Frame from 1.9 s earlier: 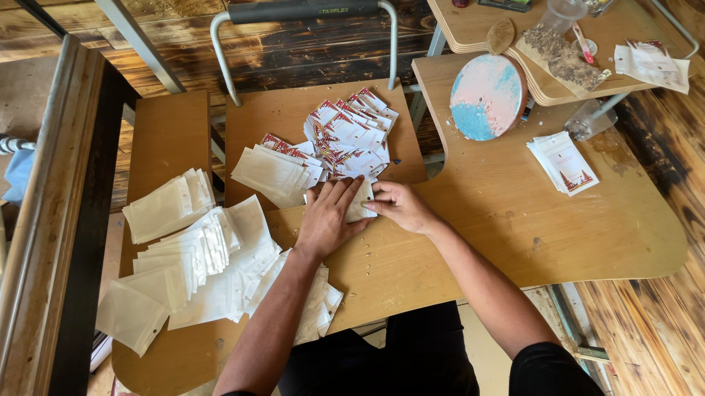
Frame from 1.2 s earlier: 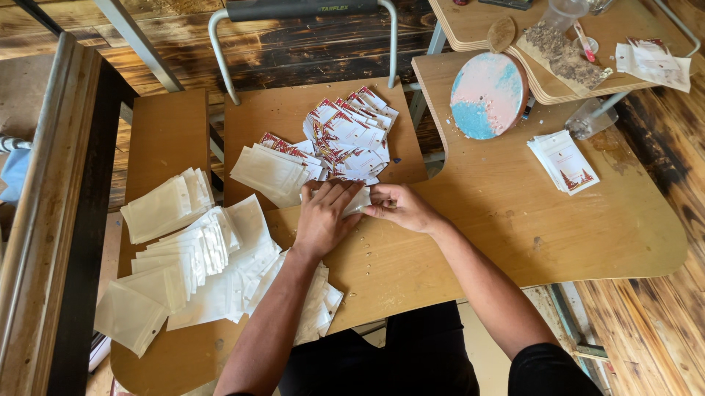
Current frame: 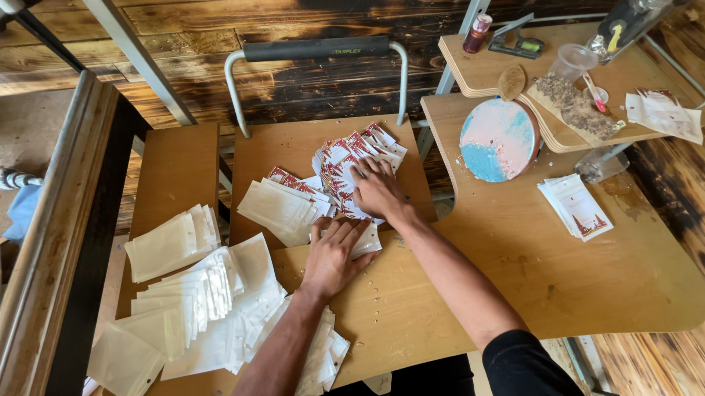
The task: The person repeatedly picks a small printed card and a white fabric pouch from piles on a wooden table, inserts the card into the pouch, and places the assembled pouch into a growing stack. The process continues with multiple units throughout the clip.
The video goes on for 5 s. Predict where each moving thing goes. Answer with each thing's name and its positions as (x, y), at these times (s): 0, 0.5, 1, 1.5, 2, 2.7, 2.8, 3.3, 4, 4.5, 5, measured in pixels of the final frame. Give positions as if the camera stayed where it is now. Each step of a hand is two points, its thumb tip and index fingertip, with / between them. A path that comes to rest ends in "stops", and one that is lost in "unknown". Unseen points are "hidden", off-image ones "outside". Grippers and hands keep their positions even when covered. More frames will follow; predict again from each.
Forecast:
card with red tree print: hidden hidden (383, 202) (400, 231) (398, 235) (392, 241) (390, 242) (386, 247) (379, 246) stops
right hand: (356, 188)/(352, 169) (364, 176)/(347, 165) (390, 212)/(391, 207) (394, 254)/(399, 206) (392, 253)/(390, 217) (389, 251)/(386, 229) (389, 253)/(386, 230) (385, 255)/(380, 234) (386, 256)/(382, 235) (387, 260)/(381, 222) (395, 234)/(395, 232)

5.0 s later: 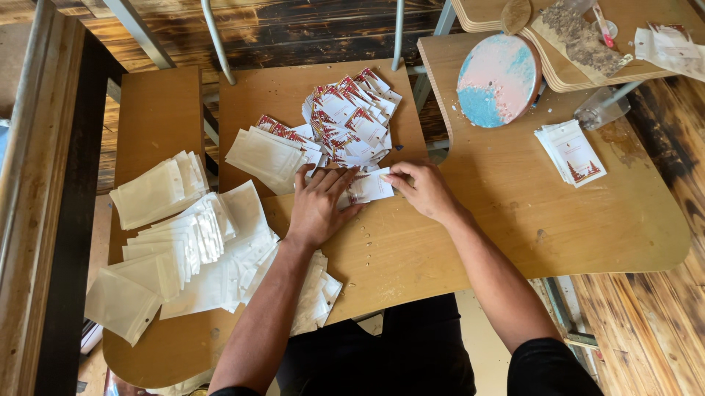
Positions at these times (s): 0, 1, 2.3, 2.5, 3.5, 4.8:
white pouch with clear front: (345, 191) (349, 190) (353, 189) (353, 189) (358, 187) (364, 196)
left hand: (361, 204)/(357, 171) (363, 208)/(361, 175) (365, 209)/(362, 170) (365, 209)/(362, 171) (364, 208)/(358, 165) (370, 219)/(369, 174)
right hand: (387, 179)/(387, 177) (374, 184)/(378, 186) (376, 187)/(379, 187) (376, 188)/(381, 186) (374, 186)/(378, 193) (364, 195)/(372, 193)

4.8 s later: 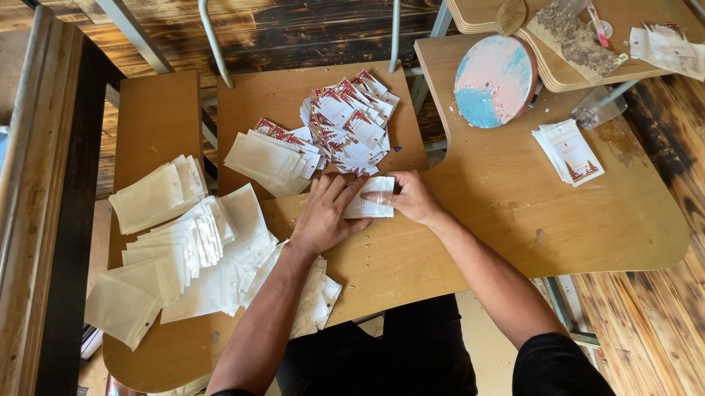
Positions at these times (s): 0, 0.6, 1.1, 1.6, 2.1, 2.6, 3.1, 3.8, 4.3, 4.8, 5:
white pouch with clear front: (362, 198) (356, 179) (359, 195) (357, 204) (363, 208) (362, 210) (364, 210) (359, 199) (356, 186) (388, 161) (428, 155)
card with red tree print: (359, 199) (354, 185) (360, 203) (359, 212) (364, 213) (363, 216) (365, 218) (361, 207) (359, 194) (394, 166) (435, 162)
left hand: (369, 221)/(367, 177) (343, 183)/(338, 169) (342, 182)/(342, 191) (341, 183)/(339, 191) (346, 188)/(351, 197) (343, 181)/(348, 196) (340, 180)/(344, 203) (328, 173)/(338, 196) (340, 180)/(333, 151) (360, 190)/(336, 154) (362, 194)/(351, 166)
right hand: (362, 198)/(370, 195) (396, 167)/(382, 177) (370, 184)/(370, 188) (364, 191)/(369, 198) (368, 190)/(368, 181) (367, 182)/(365, 198) (377, 174)/(378, 197) (375, 181)/(372, 195) (369, 191)/(369, 191) (409, 157)/(402, 152) (451, 147)/(445, 135)

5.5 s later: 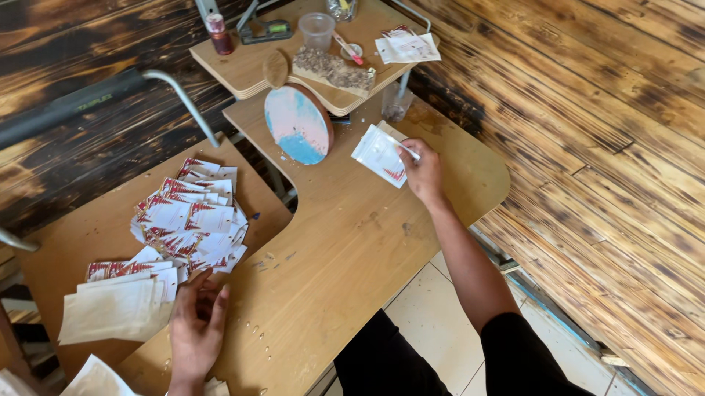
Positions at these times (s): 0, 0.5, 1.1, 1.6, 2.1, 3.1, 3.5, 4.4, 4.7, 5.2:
white pouch with clear front: hidden hidden hidden hidden (109, 311) (197, 292) (219, 272) (214, 290) (217, 297) (203, 287)
left hand: (224, 292)/(212, 272) (225, 292)/(213, 272) (218, 291)/(212, 280) (141, 299)/(103, 288) (148, 307)/(142, 302) (162, 322)/(185, 302) (161, 301)/(140, 271) (213, 295)/(192, 276) (206, 298)/(198, 280) (188, 295)/(159, 276)
right hand: (398, 148)/(402, 146) (405, 139)/(409, 135) (290, 248)/(294, 247) (256, 296)/(253, 284) (257, 291)/(257, 281) (232, 270)/(222, 245) (228, 260)/(230, 250) (217, 297)/(219, 287) (222, 277)/(214, 256) (228, 275)/(226, 263)

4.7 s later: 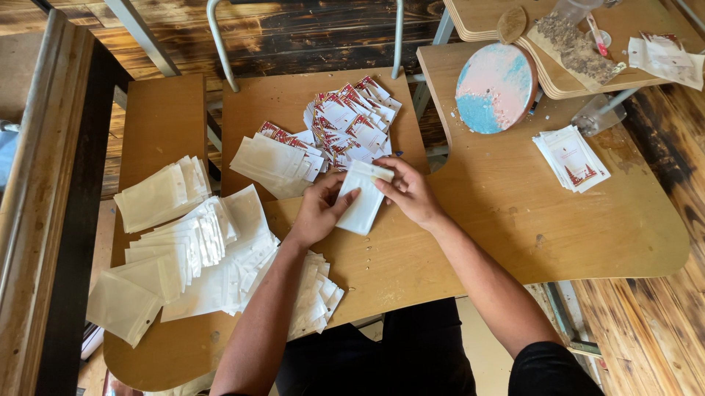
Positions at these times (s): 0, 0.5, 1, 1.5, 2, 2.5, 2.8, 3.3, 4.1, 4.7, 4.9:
white pouch with clear front: (362, 197) (355, 183) (356, 182) (349, 191) (350, 193) (348, 191) (347, 188) (347, 189) (341, 184) (345, 192) (343, 191)
card with red tree print: hidden hidden hidden hidden hidden (368, 133) (368, 133) (367, 130) (381, 138) (397, 184) (389, 186)
left hand: (358, 192)/(359, 175) (344, 182)/(332, 155) (373, 206)/(349, 153) (365, 216)/(368, 169) (365, 217)/(364, 173) (363, 209)/(363, 175) (362, 206)/(360, 170) (360, 207)/(358, 171) (359, 202)/(351, 164) (359, 210)/(355, 168) (358, 213)/(354, 170)
right hand: (375, 183)/(374, 164) (378, 186)/(379, 175) (372, 184)/(371, 180) (362, 196)/(358, 189) (359, 199)/(367, 201) (373, 200)/(373, 199) (374, 161)/(389, 124) (358, 145)/(375, 120) (375, 159)/(389, 124) (393, 203)/(389, 166) (384, 210)/(384, 167)

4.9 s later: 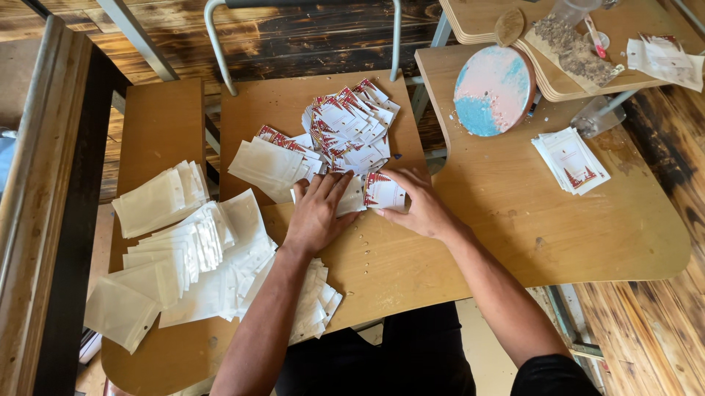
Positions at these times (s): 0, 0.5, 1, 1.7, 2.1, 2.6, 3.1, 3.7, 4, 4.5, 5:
white pouch with clear front: (339, 196) (340, 195) (341, 196) (341, 196) (342, 196) (342, 197) (344, 195) (346, 195) (346, 196) (351, 204) (355, 202)
card with red tree print: (386, 190) (384, 187) (382, 188) (373, 199) (367, 200) (369, 200) (368, 194) (361, 195) (357, 197) (358, 205) (359, 203)
left hand: (355, 218)/(351, 174) (352, 214)/(350, 174) (354, 212)/(351, 174) (357, 214)/(356, 176) (358, 215)/(358, 179) (360, 216)/(362, 182) (356, 211)/(354, 176) (358, 216)/(357, 175) (361, 217)/(359, 176) (366, 223)/(369, 181) (365, 222)/(369, 178)
right hand: (380, 214)/(380, 172) (385, 202)/(380, 170) (386, 198)/(380, 176) (377, 206)/(369, 186) (373, 208)/(368, 190) (375, 210)/(372, 190) (393, 186)/(391, 178) (381, 197)/(377, 192) (377, 201)/(371, 192) (377, 199)/(373, 192) (377, 200)/(380, 203)

